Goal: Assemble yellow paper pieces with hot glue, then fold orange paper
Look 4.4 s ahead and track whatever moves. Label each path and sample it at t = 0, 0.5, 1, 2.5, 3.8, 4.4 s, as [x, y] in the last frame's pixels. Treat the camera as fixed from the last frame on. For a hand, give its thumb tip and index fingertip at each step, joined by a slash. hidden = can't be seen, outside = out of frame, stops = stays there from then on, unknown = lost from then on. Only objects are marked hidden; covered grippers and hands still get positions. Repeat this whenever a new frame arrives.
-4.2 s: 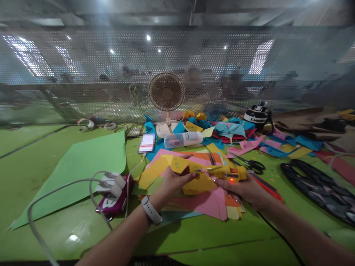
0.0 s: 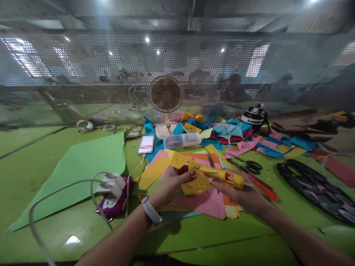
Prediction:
yellow hot glue gun: [224, 177] [225, 177] [229, 174] [268, 170] [272, 172] [272, 172]
left hand: [198, 173]/[192, 174] [197, 172]/[194, 171] [197, 172]/[191, 173] [188, 165]/[183, 167] [197, 170]/[196, 169] [192, 167]/[191, 166]
right hand: [214, 184]/[209, 182] [214, 185]/[210, 182] [217, 182]/[212, 177] [273, 173]/[260, 158] [200, 167]/[201, 169] [213, 154]/[211, 153]

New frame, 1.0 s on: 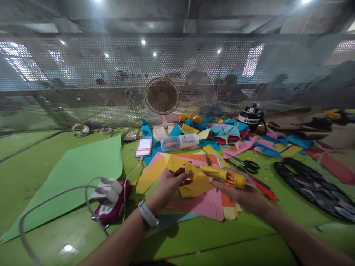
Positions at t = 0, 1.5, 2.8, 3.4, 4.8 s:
yellow hot glue gun: [226, 176] [265, 170] [268, 172] [268, 172] hidden
left hand: [194, 174]/[189, 176] [186, 168]/[180, 169] [194, 173]/[194, 171] [190, 170]/[189, 168] [188, 169]/[186, 168]
right hand: [214, 184]/[210, 179] [270, 172]/[257, 158] [198, 169]/[199, 171] [210, 156]/[208, 154] unknown

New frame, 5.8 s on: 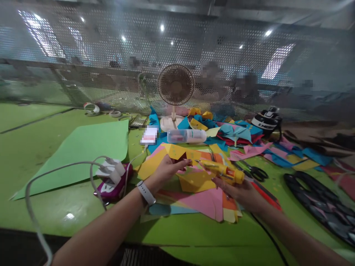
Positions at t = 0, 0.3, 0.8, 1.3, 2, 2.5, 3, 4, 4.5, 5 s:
yellow hot glue gun: [226, 171] [223, 171] [224, 172] [224, 172] [224, 173] [223, 173] [229, 176] [241, 181] [269, 188] [269, 188]
metal tweezers: [213, 156] [213, 156] [213, 156] [213, 156] [213, 156] [213, 156] [213, 156] [213, 156] [218, 156] [226, 157]
left hand: [192, 162]/[191, 161] [192, 163]/[191, 161] [193, 163]/[191, 162] [193, 163]/[191, 162] [193, 163]/[191, 162] [193, 163]/[191, 162] [194, 164]/[192, 163] [184, 154]/[184, 153] [186, 155]/[186, 157] [185, 156]/[185, 155]
right hand: [214, 182]/[209, 176] [211, 184]/[213, 185] [213, 184]/[215, 185] [212, 183]/[215, 187] [213, 183]/[208, 183] [211, 182]/[209, 183] unknown

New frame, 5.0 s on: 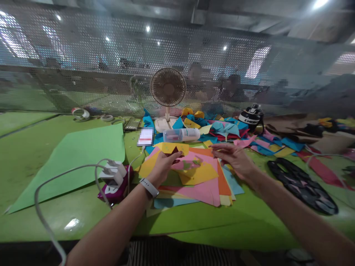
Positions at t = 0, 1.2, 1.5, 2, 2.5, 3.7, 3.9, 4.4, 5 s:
folded yellow paper piece: [172, 149] [175, 149] [175, 149] [176, 150] [179, 153] [183, 156] stops
metal tweezers: [219, 150] [211, 158] [209, 162] [210, 162] [226, 154] [225, 154] [225, 154] [226, 155] [227, 157]
left hand: [183, 153]/[182, 152] [185, 154]/[185, 157] [186, 154]/[185, 156] [186, 155]/[185, 156] [191, 159]/[188, 162] [196, 160]/[193, 161] stops
right hand: [213, 152]/[211, 148] [203, 159]/[201, 161] [202, 163]/[200, 163] [203, 162]/[200, 161] [214, 151]/[212, 150] [216, 150]/[215, 150] [216, 150]/[215, 150] [217, 151]/[216, 151] [217, 153]/[217, 152]

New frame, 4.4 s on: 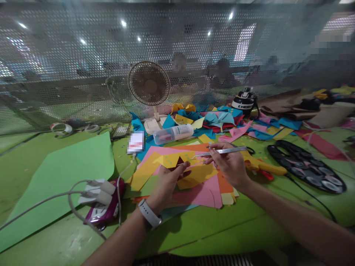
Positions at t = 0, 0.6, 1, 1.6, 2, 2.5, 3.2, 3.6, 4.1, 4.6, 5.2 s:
folded yellow paper piece: [175, 160] [175, 160] [175, 160] [175, 160] [174, 160] [172, 162] [173, 163] [173, 163] [180, 166] stops
metal tweezers: [221, 151] [223, 154] [221, 154] [223, 153] [222, 153] [216, 155] [219, 154] [220, 153] [217, 160] [218, 161] [216, 165]
left hand: [189, 163]/[188, 164] [190, 163]/[188, 165] [190, 163]/[188, 165] [190, 163]/[189, 164] [190, 164]/[189, 164] [190, 165]/[190, 162] [191, 165]/[190, 162] [192, 165]/[191, 162] [196, 173]/[192, 158] [197, 171]/[196, 163] [192, 166]/[189, 156]
right hand: [210, 149]/[209, 148] [210, 152]/[211, 150] [209, 152]/[209, 151] [210, 152]/[211, 150] [211, 151]/[211, 150] [209, 154]/[208, 153] [210, 152]/[210, 150] [210, 151]/[209, 151] [202, 160]/[199, 151] [202, 162]/[198, 152] [201, 165]/[196, 155]

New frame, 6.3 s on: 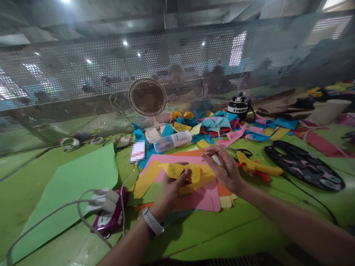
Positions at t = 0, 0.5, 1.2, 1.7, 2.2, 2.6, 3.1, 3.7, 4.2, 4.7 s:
folded yellow paper piece: [181, 171] [180, 170] [175, 167] [179, 157] [184, 161] [187, 160] [186, 164] [188, 165] [189, 148] hidden
metal tweezers: [221, 162] [211, 164] [210, 165] [215, 157] [209, 157] [212, 158] [210, 161] [212, 160] [214, 144] hidden
left hand: [190, 171]/[187, 164] [187, 169]/[187, 168] [184, 169]/[183, 163] [164, 159]/[166, 158] [169, 161]/[172, 162] [163, 160]/[166, 163] [174, 163]/[175, 163] [175, 165]/[177, 168] [167, 162]/[172, 163] [167, 160]/[172, 162]
right hand: [206, 156]/[205, 152] [199, 166]/[197, 156] [199, 168]/[194, 160] [201, 158]/[202, 148] [199, 160]/[199, 152] [202, 158]/[202, 153] [200, 162]/[199, 155] [202, 160]/[200, 156] [203, 143]/[203, 139] [194, 115]/[194, 117]

